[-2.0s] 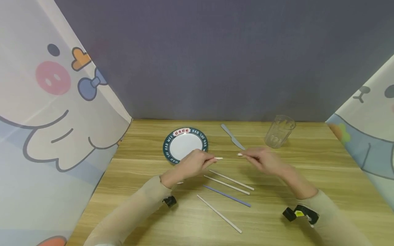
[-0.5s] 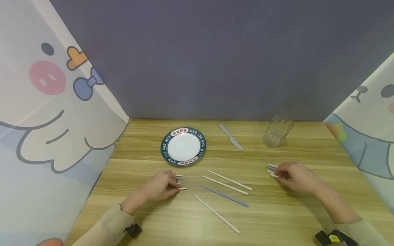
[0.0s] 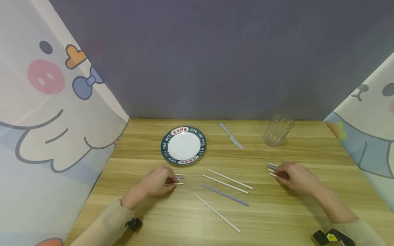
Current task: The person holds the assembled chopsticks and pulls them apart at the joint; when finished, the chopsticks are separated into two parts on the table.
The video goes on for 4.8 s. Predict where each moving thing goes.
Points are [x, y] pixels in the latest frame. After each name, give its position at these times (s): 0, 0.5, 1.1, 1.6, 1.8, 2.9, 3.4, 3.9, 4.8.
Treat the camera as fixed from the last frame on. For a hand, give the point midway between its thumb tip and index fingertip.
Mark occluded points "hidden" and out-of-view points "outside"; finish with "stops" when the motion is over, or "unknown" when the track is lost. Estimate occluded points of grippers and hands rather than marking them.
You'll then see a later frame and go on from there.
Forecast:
white chopstick thick half: [276, 176] [279, 178] [284, 180] stops
white chopstick thin half: [219, 174] [219, 174] [220, 175] [217, 170] [217, 164] [222, 159] [220, 156] [222, 155] [224, 156]
white chopstick thick half: [241, 184] [241, 184] [237, 181] [235, 170] [233, 165] [231, 159] stops
left hand: [174, 189] [198, 178] [219, 179] [216, 175] [220, 170] [222, 165] [219, 164] [221, 163] [223, 163]
right hand: [279, 181] [263, 173] [237, 186] [234, 176] [232, 170] [232, 164] stops

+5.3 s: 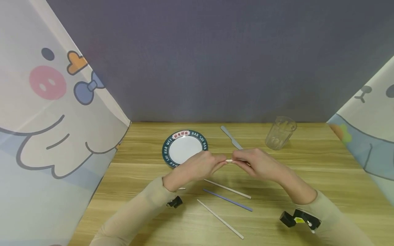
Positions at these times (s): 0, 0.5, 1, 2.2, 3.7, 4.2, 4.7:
white chopstick thin half: [226, 161] [224, 162] [224, 162] [201, 155] [182, 191] [178, 188] [173, 186]
white chopstick thick half: [233, 161] [232, 162] [233, 162] [263, 148] [279, 179] [279, 181] [281, 182]
left hand: [224, 168] [223, 169] [223, 169] [202, 163] [181, 197] [176, 193] [189, 185]
right hand: [237, 167] [235, 168] [235, 168] [260, 153] [283, 183] [282, 187] [264, 181]

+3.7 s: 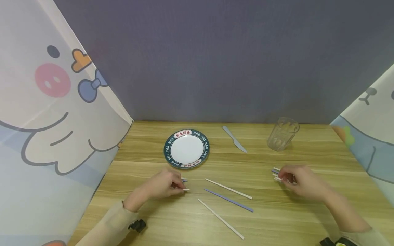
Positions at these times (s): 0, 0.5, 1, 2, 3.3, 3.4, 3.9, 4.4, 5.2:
white chopstick thin half: [183, 190] [179, 187] [175, 186] [168, 183] stops
white chopstick thick half: [280, 180] [281, 183] [283, 183] [287, 185] stops
white chopstick thin half: [217, 184] [217, 184] [217, 184] [219, 178] [221, 160] [221, 161] [225, 162] [208, 166] [186, 172]
white chopstick thick half: [241, 193] [241, 193] [241, 193] [235, 180] [235, 160] [232, 161] [234, 163] [254, 163] [282, 163]
left hand: [182, 196] [176, 192] [190, 184] [217, 182] [227, 164] stops
right hand: [285, 184] [284, 188] [265, 182] [234, 184] [231, 166] stops

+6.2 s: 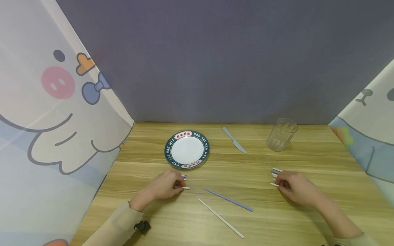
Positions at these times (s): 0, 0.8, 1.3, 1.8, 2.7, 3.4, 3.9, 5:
white chopstick thick half: [277, 185] [285, 188] stops
blue chopstick thin half: [217, 194] [220, 197] [223, 184] [222, 165] [203, 169] [182, 193] [180, 193] hidden
blue chopstick thick half: [241, 205] [236, 203] [239, 187] [238, 165] [256, 169] [272, 183] [273, 186] [282, 192]
left hand: [182, 194] [215, 197] [218, 187] [222, 168] [203, 174] [178, 198] [177, 199] [210, 206]
right hand: [281, 191] [240, 202] [239, 192] [239, 169] [259, 174] [277, 188] [278, 194] [241, 202]

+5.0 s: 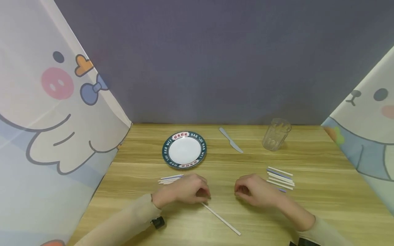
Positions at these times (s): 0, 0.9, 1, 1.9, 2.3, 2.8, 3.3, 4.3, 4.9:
white chopstick thin half: [209, 208] [212, 196] [210, 192] [212, 166] [219, 165] stops
white chopstick thick half: [230, 226] [228, 200] [227, 196] [225, 165] [227, 165] [227, 166] [229, 166] stops
left hand: [207, 204] [209, 201] [210, 199] [217, 171] [221, 172] stops
right hand: [237, 200] [229, 205] [228, 201] [223, 171] [229, 172] [231, 172] [233, 172] stops

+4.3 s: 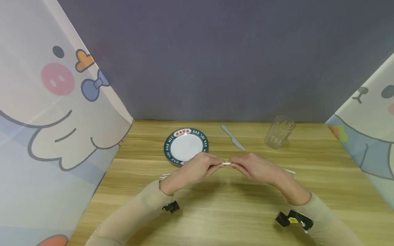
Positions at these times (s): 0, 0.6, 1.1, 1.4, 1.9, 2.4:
white chopstick thin half: [222, 164] [223, 163] [204, 159] [193, 157] [185, 173] [182, 188]
white chopstick thick half: [231, 164] [233, 163] [262, 147] [264, 150] [276, 169] [271, 183]
right hand: [235, 172] [237, 171] [258, 153] [265, 156] [275, 174] [275, 189]

